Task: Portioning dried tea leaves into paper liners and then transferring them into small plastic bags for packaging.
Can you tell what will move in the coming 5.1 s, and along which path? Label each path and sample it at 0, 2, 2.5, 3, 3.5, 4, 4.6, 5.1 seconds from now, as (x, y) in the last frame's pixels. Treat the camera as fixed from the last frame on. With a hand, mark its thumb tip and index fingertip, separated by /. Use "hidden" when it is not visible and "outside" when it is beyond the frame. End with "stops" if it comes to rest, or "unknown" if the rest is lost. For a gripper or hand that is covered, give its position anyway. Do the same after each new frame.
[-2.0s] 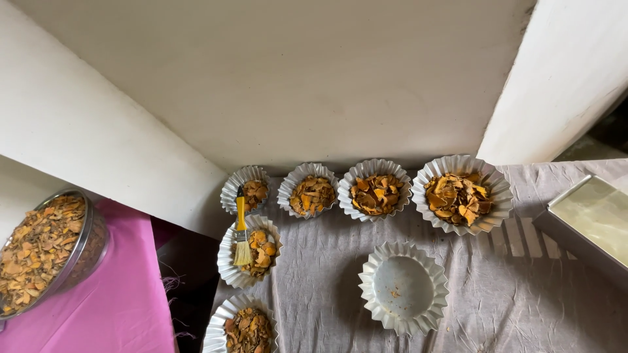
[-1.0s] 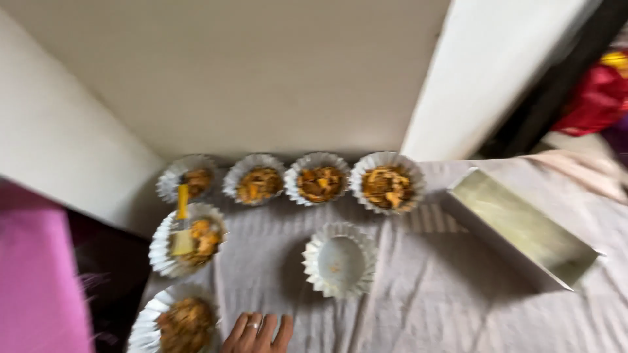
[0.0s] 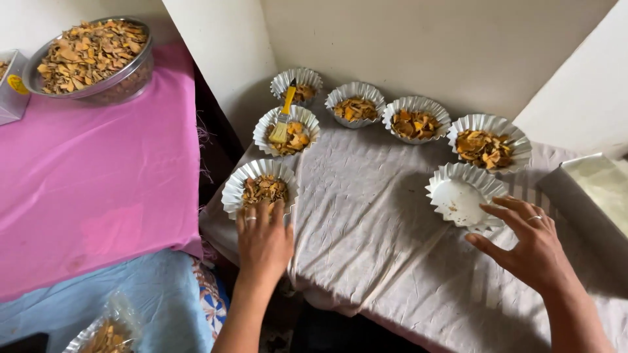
yellow-handled brush: (285, 112) (285, 112) (285, 112) (286, 102) (283, 101) (361, 112) (361, 132) (371, 141)
fluted metal tin: (260, 191) (402, 171) stops
fluted metal tin: (468, 196) (490, 201) (488, 203) (486, 199) stops
right hand: (473, 242)/(481, 208) (483, 240)/(491, 212) (480, 243)/(488, 215) (483, 242)/(491, 213) (484, 237)/(491, 210) (497, 224)/(500, 206) (404, 180)/(413, 180) (439, 167)/(442, 172)

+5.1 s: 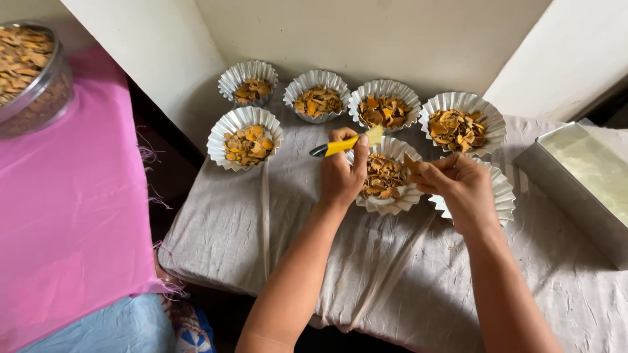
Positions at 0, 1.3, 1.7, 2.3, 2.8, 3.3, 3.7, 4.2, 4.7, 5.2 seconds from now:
yellow-handled brush: (347, 144) (340, 145) (364, 159) (341, 145) (374, 164) (353, 151) (352, 149) (357, 150) (345, 141) (344, 142)
pinch of dried orange pieces: (412, 167) (465, 202) hidden hidden hidden hidden hidden hidden hidden hidden
left hand: (366, 139)/(357, 138) (360, 140)/(357, 138) (383, 155)/(381, 152) (357, 139)/(353, 136) (398, 163)/(395, 158) (368, 147)/(364, 141) (370, 144)/(365, 141) (372, 148)/(371, 144) (361, 139)/(358, 136) (363, 139)/(362, 139)
right hand: (424, 166)/(427, 170) (385, 194)/(390, 193) (424, 181)/(429, 178) (383, 168)/(386, 167) (401, 170)/(406, 164) (453, 180)/(459, 176) (392, 195)/(393, 196) (411, 174)/(415, 164) (408, 186)/(409, 172) (396, 188)/(398, 182)

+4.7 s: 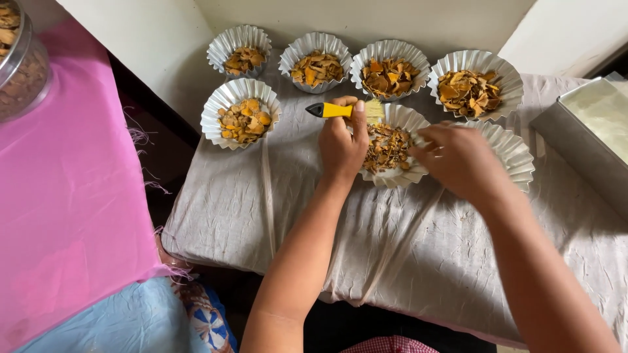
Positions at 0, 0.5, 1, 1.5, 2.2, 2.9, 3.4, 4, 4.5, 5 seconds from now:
pinch of dried orange pieces: hidden (399, 150) (415, 131) hidden hidden hidden hidden hidden hidden hidden
left hand: (361, 107)/(358, 105) (364, 108)/(363, 108) (364, 105)/(367, 107) (357, 104)/(358, 105) (352, 104)/(355, 105) (361, 106)/(362, 109) (357, 105)/(360, 107) (356, 104)/(360, 107) (369, 113)/(372, 116) (368, 111)/(368, 113)
right hand: (414, 155)/(415, 140) (400, 158)/(402, 152) (427, 126)/(427, 123) (492, 153)/(487, 147) (387, 155)/(391, 154) (468, 137)/(468, 125) (412, 171)/(404, 157) (407, 147)/(407, 138) (416, 130)/(412, 120) (483, 149)/(479, 134)

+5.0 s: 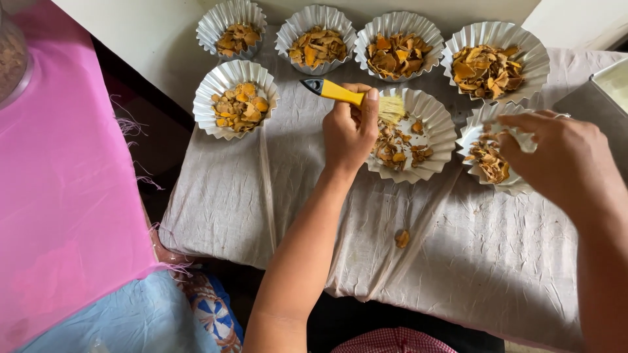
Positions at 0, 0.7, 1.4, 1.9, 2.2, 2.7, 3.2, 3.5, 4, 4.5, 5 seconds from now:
yellow-handled brush: (353, 98) (334, 94) (332, 93) (349, 96) (340, 94) (339, 94) (337, 92) (336, 93) (352, 92) (342, 92) (347, 94)
pinch of dried orange pieces: hidden hidden (406, 136) (425, 112) (444, 104) hidden hidden hidden hidden hidden hidden
left hand: (373, 95)/(373, 98) (354, 90)/(357, 92) (353, 86)/(354, 89) (372, 91)/(376, 93) (363, 89)/(366, 90) (359, 87)/(361, 90) (356, 86)/(359, 89) (354, 86)/(356, 88) (371, 89)/(376, 94) (362, 86)/(364, 88) (368, 89)/(368, 90)
right hand: (501, 136)/(496, 119) (417, 175)/(413, 154) (406, 137)/(404, 133) (435, 106)/(434, 100) (460, 106)/(455, 101) (463, 140)/(460, 120) (391, 150)/(399, 127) (391, 148)/(389, 137) (429, 113)/(423, 100) (496, 144)/(488, 126) (464, 136)/(460, 118)

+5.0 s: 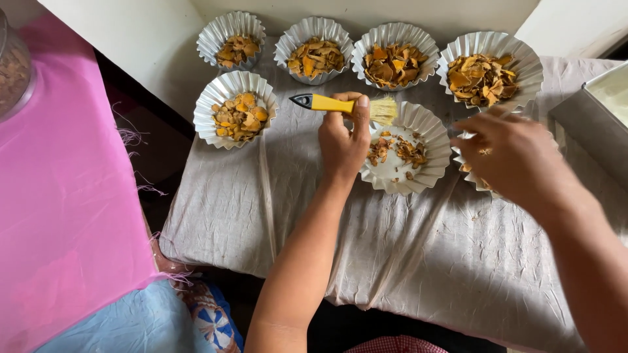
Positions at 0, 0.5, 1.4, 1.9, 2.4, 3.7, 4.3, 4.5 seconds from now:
yellow-handled brush: (343, 106) (348, 109) (337, 107) (338, 109) (335, 106) (331, 106) stops
left hand: (363, 102)/(364, 102) (365, 102)/(366, 103) (355, 100)/(357, 102) (355, 98)/(359, 102) (353, 101)/(357, 103) (346, 98)/(351, 101) stops
right hand: (458, 146)/(453, 128) (400, 156)/(400, 139) (369, 156)/(376, 149) (409, 118)/(407, 114) (419, 118)/(409, 109) (388, 159)/(397, 127) (367, 157)/(374, 138) (370, 152)/(373, 142)

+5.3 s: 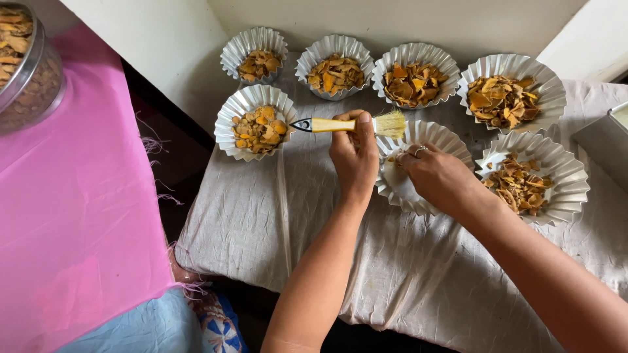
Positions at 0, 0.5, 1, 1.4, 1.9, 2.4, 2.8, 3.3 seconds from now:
yellow-handled brush: (347, 126) (364, 129) (363, 129) (371, 128) (369, 126) (366, 125) (360, 126) (355, 124)
left hand: (365, 118)/(367, 118) (386, 125)/(388, 124) (383, 125)/(385, 127) (390, 127)/(390, 128) (389, 124)/(386, 122) (385, 122)/(384, 122) (380, 121)/(380, 121) (372, 117)/(376, 119)
right hand: (406, 166)/(410, 169) (430, 145)/(430, 134) (498, 161)/(495, 143) (522, 161)/(515, 155) (422, 179)/(429, 177) (413, 161)/(413, 153) (399, 170)/(396, 170) (424, 149)/(423, 141)

